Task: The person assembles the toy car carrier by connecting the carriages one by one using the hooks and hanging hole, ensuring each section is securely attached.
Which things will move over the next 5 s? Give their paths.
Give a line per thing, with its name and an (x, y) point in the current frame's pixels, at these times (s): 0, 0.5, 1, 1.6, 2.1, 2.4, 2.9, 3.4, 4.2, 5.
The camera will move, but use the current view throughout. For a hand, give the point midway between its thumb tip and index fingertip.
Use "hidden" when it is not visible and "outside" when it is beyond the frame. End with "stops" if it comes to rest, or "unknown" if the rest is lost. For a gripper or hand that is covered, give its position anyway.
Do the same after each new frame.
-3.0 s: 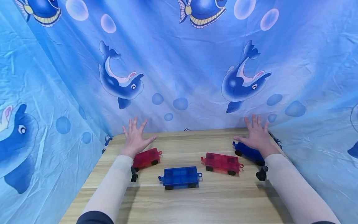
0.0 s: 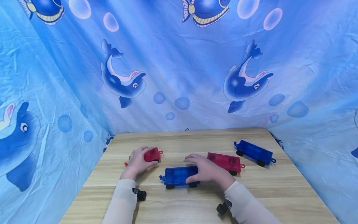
blue toy carriage: (182, 176) (182, 176) (182, 174) (181, 166) (180, 160) (181, 159) (181, 159) (181, 159) (181, 159) (171, 158)
right hand: (181, 172) (181, 177) (181, 175) (180, 168) (180, 162) (180, 162) (180, 161) (180, 161) (180, 161) (193, 156)

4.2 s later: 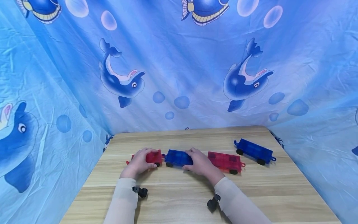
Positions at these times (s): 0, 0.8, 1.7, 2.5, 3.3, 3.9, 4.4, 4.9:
red toy carriage: (147, 159) (141, 159) (136, 160) (132, 161) (127, 162) stops
blue toy carriage: (181, 159) (171, 159) (171, 159) (171, 159) (167, 158) (167, 157) (165, 156) (162, 154)
red toy carriage: (224, 162) (224, 162) (222, 161) (218, 159) (214, 156) (213, 156) (213, 155) (208, 155)
left hand: (153, 159) (147, 158) (141, 159) (140, 155) (170, 157) (174, 159) (173, 156) (171, 154)
right hand: (180, 161) (193, 156) (208, 160) (204, 159) (200, 156) (199, 156) (199, 155) (195, 154)

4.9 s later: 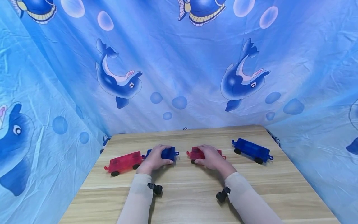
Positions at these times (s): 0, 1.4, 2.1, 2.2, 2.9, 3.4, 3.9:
red toy carriage: (206, 155) (196, 154) stops
right hand: (193, 155) (183, 154) stops

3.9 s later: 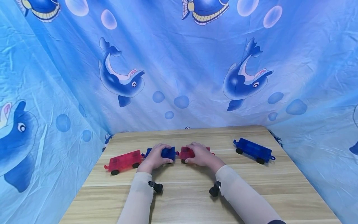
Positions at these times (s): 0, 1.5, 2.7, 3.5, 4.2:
blue toy carriage: (254, 150) (254, 150) (253, 150) (248, 149) (241, 151)
left hand: (168, 155) (164, 155) (163, 154) (176, 151) (189, 153)
right hand: (183, 154) (218, 140) (240, 144) (234, 145) (227, 148)

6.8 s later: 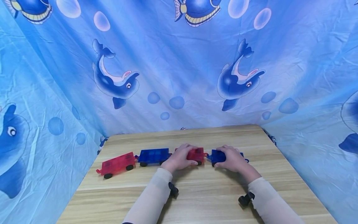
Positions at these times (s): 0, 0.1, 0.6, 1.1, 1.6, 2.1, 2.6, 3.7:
left hand: (195, 157) (195, 157) (196, 156) (196, 157) (195, 157) (195, 158) (190, 157) (157, 158)

